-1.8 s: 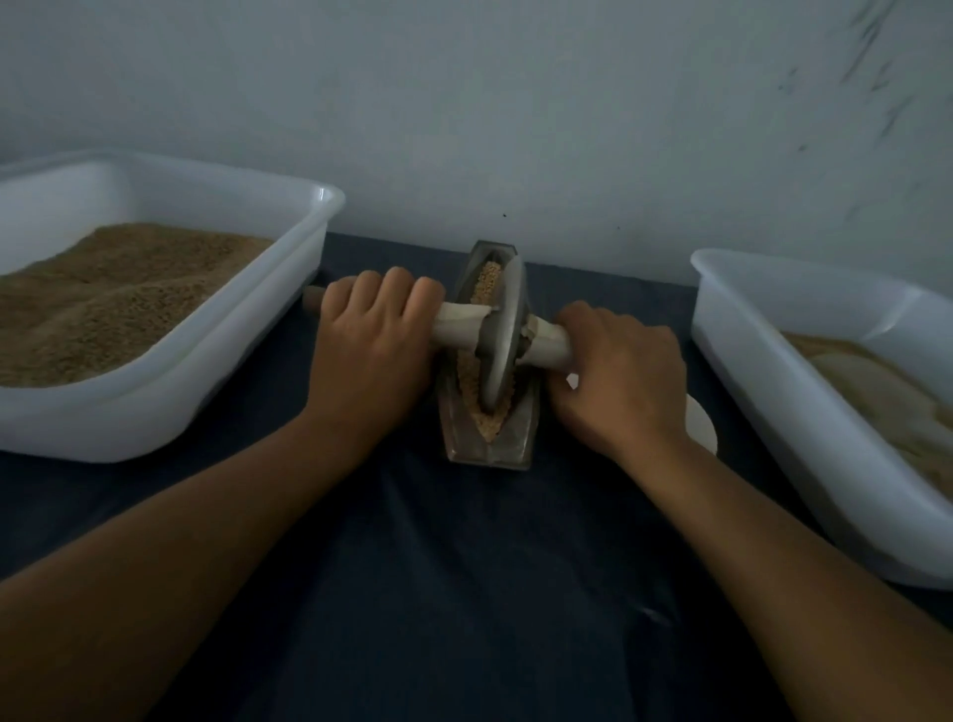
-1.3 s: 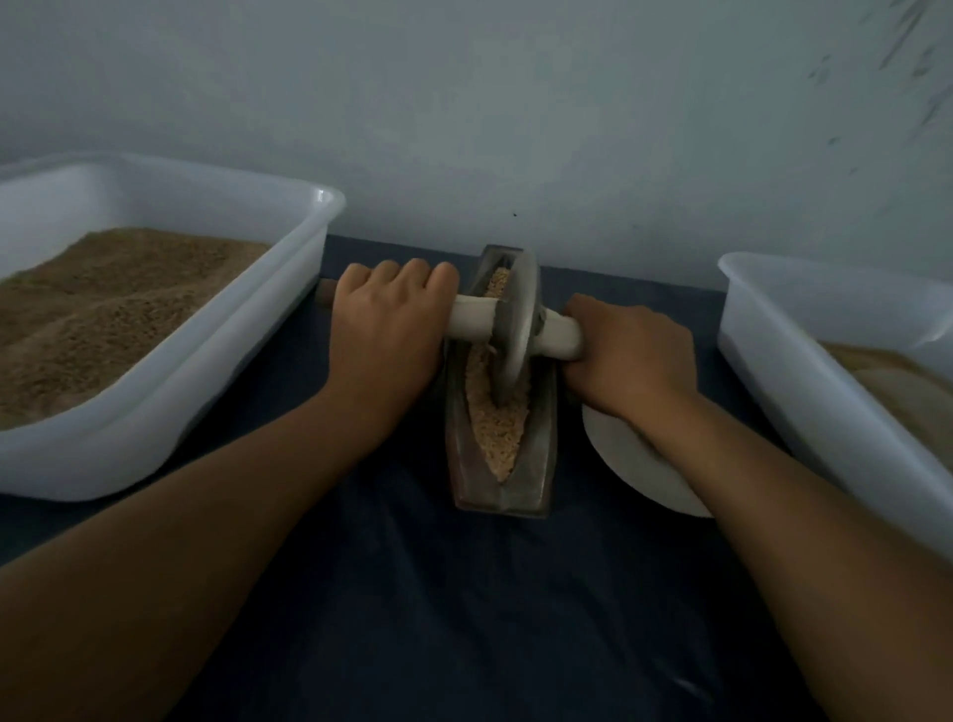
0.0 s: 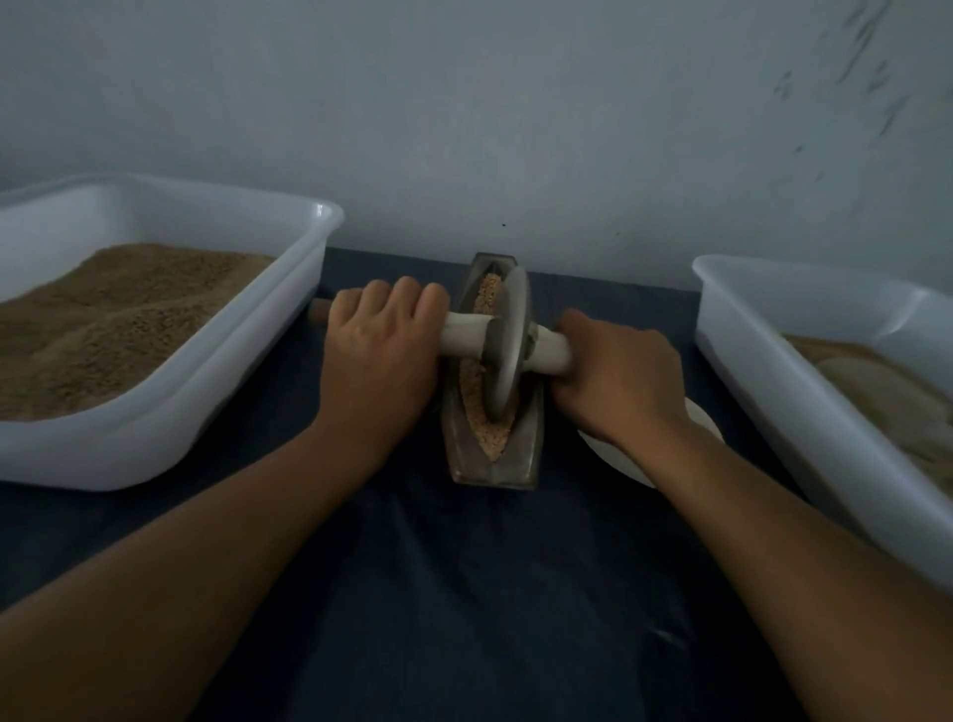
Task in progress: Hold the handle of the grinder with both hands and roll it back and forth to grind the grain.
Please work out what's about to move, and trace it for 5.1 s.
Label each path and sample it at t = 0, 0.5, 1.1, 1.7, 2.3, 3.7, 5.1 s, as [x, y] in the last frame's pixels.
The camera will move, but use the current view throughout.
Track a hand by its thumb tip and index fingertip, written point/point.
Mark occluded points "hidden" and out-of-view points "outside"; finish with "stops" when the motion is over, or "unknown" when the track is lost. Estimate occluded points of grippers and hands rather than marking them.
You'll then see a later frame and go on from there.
metal grinding wheel with wooden handle: [508, 342] [509, 347] [504, 306] [505, 322] [497, 349] [505, 321] [510, 299]
left hand: [424, 314]/[422, 320] [424, 313]/[420, 324] [444, 304]/[433, 289] [438, 322]/[429, 309] [419, 380]/[415, 331] [428, 330]/[422, 313] [435, 301]/[425, 289]
right hand: [549, 365]/[566, 355] [549, 370]/[560, 354] [542, 361]/[555, 351] [540, 345]/[556, 335] [557, 359]/[559, 333] [542, 343]/[551, 329] [536, 343]/[551, 334]

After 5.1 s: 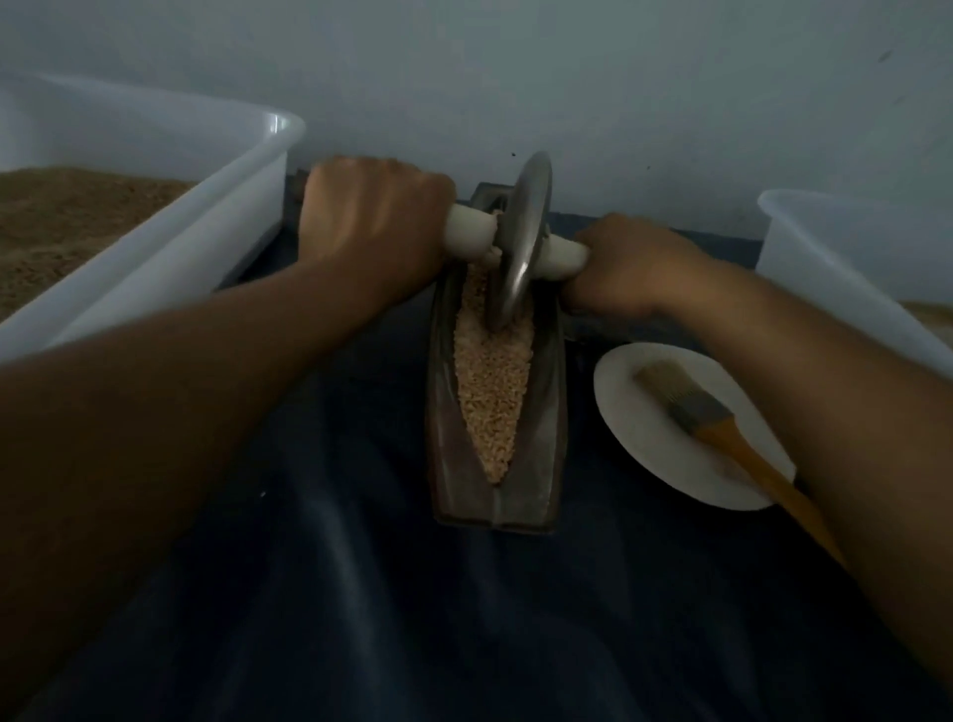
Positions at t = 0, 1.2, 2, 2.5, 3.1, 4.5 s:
metal grinding wheel with wooden handle: [521, 243] [502, 307] [511, 258] [520, 240] [517, 293] [523, 240]
left hand: [425, 245]/[411, 228] [402, 308]/[387, 284] [414, 261]/[404, 256] [435, 239]/[419, 222] [416, 280]/[403, 268] [430, 239]/[425, 219]
right hand: [552, 301]/[571, 290] [588, 328]/[602, 319] [558, 294]/[579, 293] [557, 310]/[577, 296] [586, 311]/[601, 310] [554, 297]/[580, 290]

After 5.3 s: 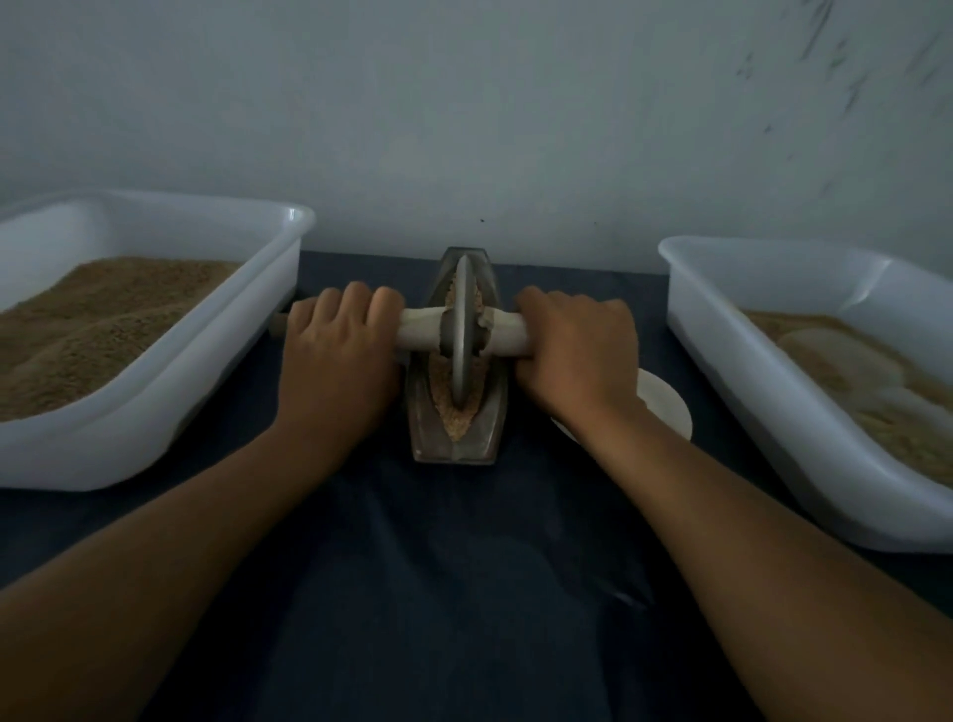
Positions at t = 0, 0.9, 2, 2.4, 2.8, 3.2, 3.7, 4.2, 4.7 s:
metal grinding wheel with wooden handle: [463, 330] [470, 288] [472, 336] [471, 318] [471, 292] [472, 303] [472, 330] [473, 316] [476, 289]
left hand: [393, 340]/[381, 320] [415, 297]/[398, 287] [390, 323]/[383, 323] [404, 306]/[389, 307] [414, 299]/[404, 292] [405, 308]/[394, 303] [387, 309]/[383, 317] [405, 315]/[389, 307] [405, 301]/[397, 292]
right hand: [527, 343]/[531, 329] [511, 325]/[524, 312] [526, 350]/[528, 330] [521, 334]/[530, 327] [508, 324]/[524, 317] [511, 324]/[523, 315] [517, 342]/[525, 325] [516, 330]/[528, 323] [506, 327]/[520, 319]

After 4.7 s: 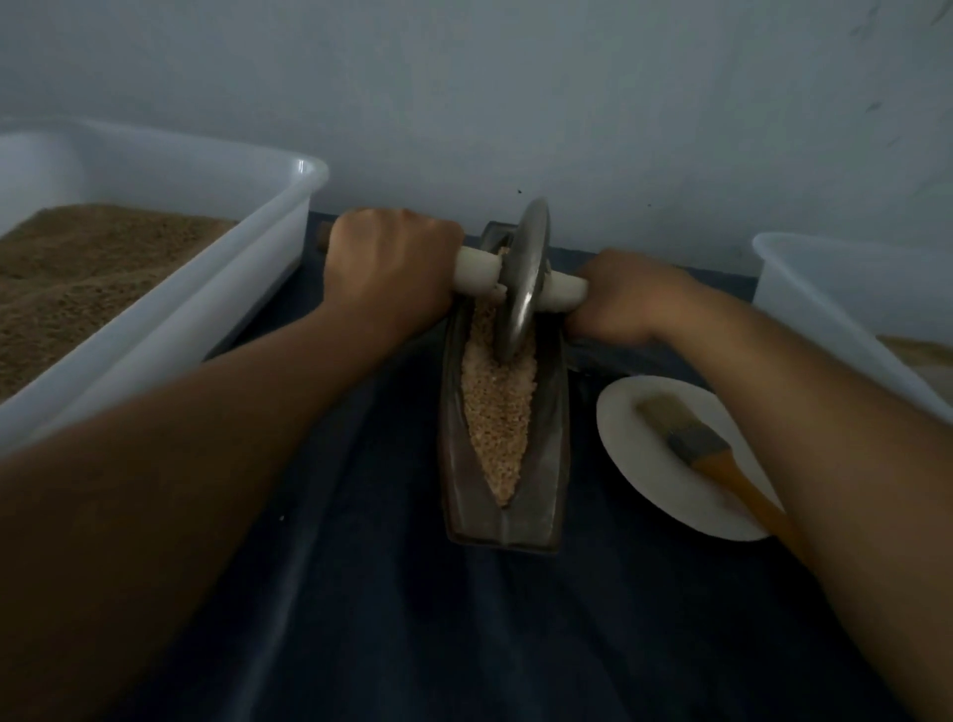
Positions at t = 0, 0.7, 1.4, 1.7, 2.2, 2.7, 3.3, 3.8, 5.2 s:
metal grinding wheel with wooden handle: [523, 280] [523, 328] [519, 310] [517, 282] [516, 289] [516, 333] [521, 324] [526, 276] [521, 322]
left hand: [434, 287]/[424, 276] [419, 285]/[413, 301] [438, 298]/[418, 296] [424, 268]/[421, 255] [428, 281]/[420, 280] [407, 300]/[406, 311] [424, 293]/[414, 299] [443, 271]/[432, 252] [406, 315]/[414, 292]
right hand: [554, 329]/[571, 320] [578, 353]/[598, 343] [567, 334]/[584, 323] [555, 323]/[573, 315] [560, 318]/[585, 315] [593, 348]/[603, 348] [588, 344]/[599, 336] [560, 326]/[571, 311] [572, 357]/[590, 332]

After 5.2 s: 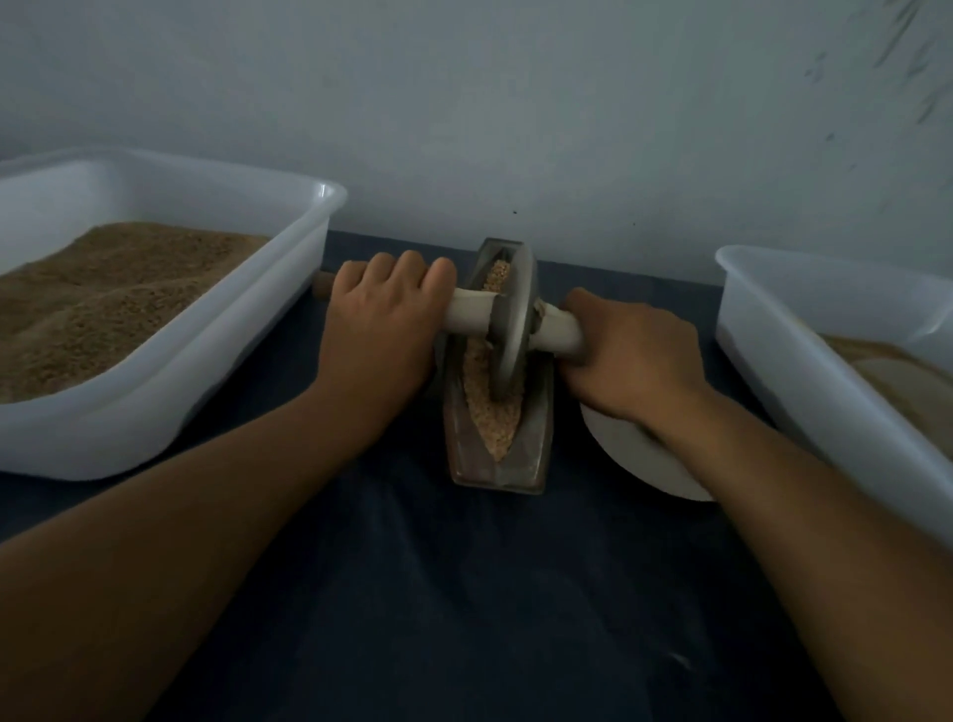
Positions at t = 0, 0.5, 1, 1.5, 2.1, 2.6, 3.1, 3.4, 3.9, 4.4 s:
metal grinding wheel with wooden handle: [514, 320] [520, 284] [519, 289] [514, 332] [512, 320] [521, 287] [515, 304] [512, 320] [516, 335] [514, 296]
left hand: [415, 314]/[423, 293] [435, 285]/[439, 260] [444, 288]/[444, 263] [426, 326]/[421, 309] [440, 321]/[428, 302] [446, 284]/[439, 267] [441, 299]/[434, 283] [437, 304]/[428, 300] [436, 318]/[427, 307] [443, 297]/[436, 282]
right hand: [559, 350]/[574, 329] [547, 329]/[562, 320] [547, 317]/[564, 311] [566, 353]/[578, 340] [558, 343]/[574, 326] [547, 330]/[561, 324] [550, 326]/[567, 320] [562, 343]/[581, 337] [567, 359]/[582, 348] [546, 336]/[565, 331]

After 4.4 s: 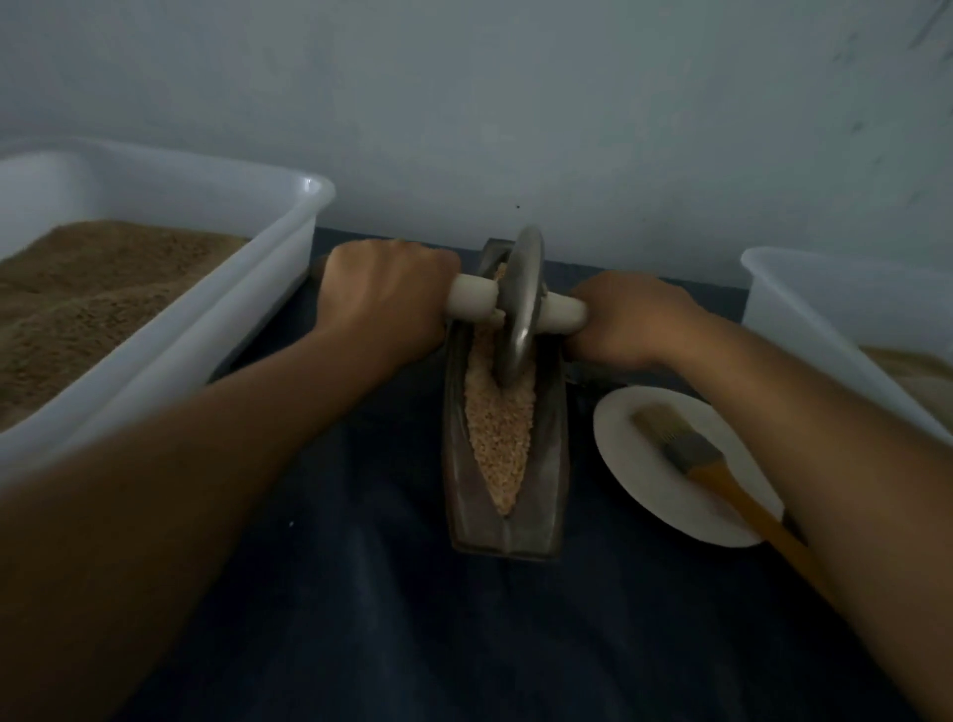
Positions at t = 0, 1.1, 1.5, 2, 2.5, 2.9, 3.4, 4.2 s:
metal grinding wheel with wooden handle: [520, 305] [524, 356] [525, 338] [526, 291] [520, 299] [521, 339] [521, 356] [528, 284]
left hand: [441, 306]/[433, 290] [426, 344]/[419, 334] [430, 312]/[419, 313] [446, 285]/[442, 265] [443, 299]/[436, 283] [437, 321]/[426, 317] [420, 341]/[410, 329] [444, 285]/[437, 267]
right hand: [555, 350]/[575, 343] [578, 382]/[602, 379] [567, 359]/[591, 354] [556, 342]/[573, 336] [556, 334]/[579, 334] [573, 367]/[591, 349] [582, 372]/[593, 351] [554, 332]/[555, 306]

